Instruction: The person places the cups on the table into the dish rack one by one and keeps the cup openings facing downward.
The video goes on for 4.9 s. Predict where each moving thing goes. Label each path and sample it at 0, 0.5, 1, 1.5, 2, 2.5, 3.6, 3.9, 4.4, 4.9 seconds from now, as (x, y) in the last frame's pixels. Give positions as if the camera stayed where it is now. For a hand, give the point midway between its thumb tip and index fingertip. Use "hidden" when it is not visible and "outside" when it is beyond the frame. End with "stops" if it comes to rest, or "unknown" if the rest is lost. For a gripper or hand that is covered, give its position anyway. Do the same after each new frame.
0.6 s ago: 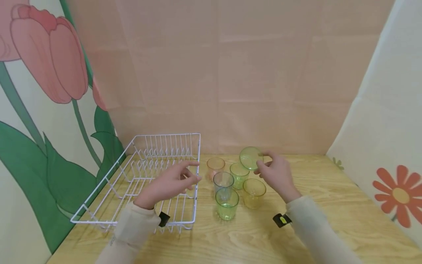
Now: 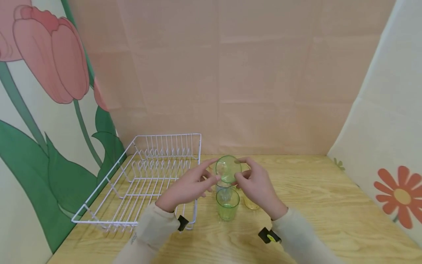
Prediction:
green transparent cup: (228, 171) (226, 174) (223, 171) (219, 174) (219, 175) (219, 178) (217, 183) (217, 184) (216, 186) (218, 188)
left hand: (232, 167) (231, 169) (232, 173) (224, 172) (224, 174) (226, 173) (228, 176) (228, 178) (229, 180) (232, 184)
right hand: (247, 167) (245, 165) (244, 169) (238, 175) (237, 173) (235, 177) (228, 187) stops

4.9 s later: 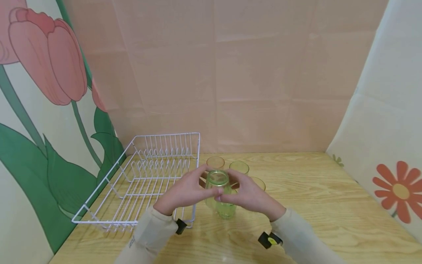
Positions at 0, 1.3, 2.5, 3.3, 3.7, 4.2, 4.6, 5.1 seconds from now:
green transparent cup: (218, 187) (189, 174) (144, 174) stops
left hand: (232, 183) (198, 167) (152, 171) (149, 170) (151, 166) (179, 161) (195, 168) (197, 171)
right hand: (225, 186) (227, 189) (234, 192) (245, 184) (256, 178) (264, 177) (270, 182) (271, 183)

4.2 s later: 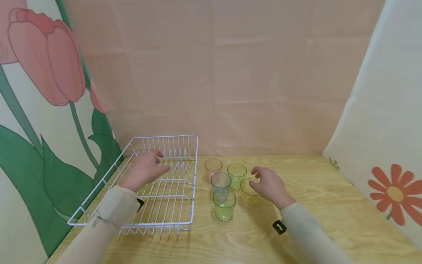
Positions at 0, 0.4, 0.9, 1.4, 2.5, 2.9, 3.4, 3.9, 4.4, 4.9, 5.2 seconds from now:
yellow transparent cup: (249, 193) (249, 193) (253, 191) (250, 179) (226, 183) (228, 184) (229, 187) (228, 184) (225, 183) stops
left hand: (177, 162) (193, 170) (195, 173) (209, 175) (225, 177) (226, 178) (228, 181) (226, 176) stops
right hand: (261, 178) (267, 184) (269, 185) (264, 173) (239, 178) (240, 173) (240, 173) (239, 174) (237, 177) stops

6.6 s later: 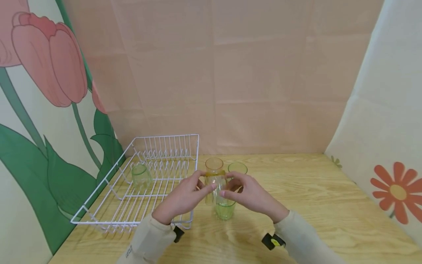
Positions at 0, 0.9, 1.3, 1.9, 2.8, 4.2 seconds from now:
yellow transparent cup: (215, 188) (215, 191) (214, 191) (196, 177) (164, 171) (160, 177)
left hand: (224, 179) (227, 183) (226, 185) (206, 170) (173, 169) (169, 175)
right hand: (232, 184) (228, 194) (228, 194) (231, 191) (233, 193) (233, 198)

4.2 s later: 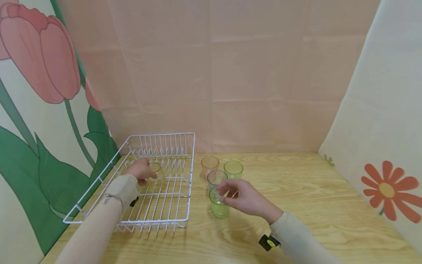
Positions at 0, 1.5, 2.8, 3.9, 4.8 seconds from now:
green transparent cup: (220, 203) (220, 203) (221, 200) (216, 184) (216, 179)
left hand: (164, 174) (208, 197) (220, 194) (213, 177) (219, 170)
right hand: (229, 196) (238, 193) (241, 193) (237, 178) (236, 174)

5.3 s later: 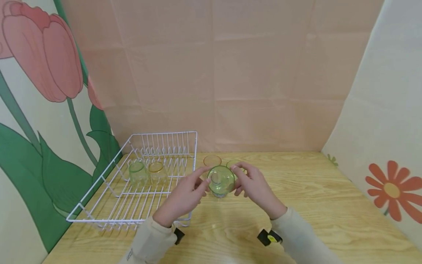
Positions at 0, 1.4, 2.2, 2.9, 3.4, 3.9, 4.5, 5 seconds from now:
green transparent cup: (221, 181) (218, 184) (217, 184) (214, 186) stops
right hand: (241, 168) (235, 174) (231, 180) (230, 181) (228, 184) (227, 189) stops

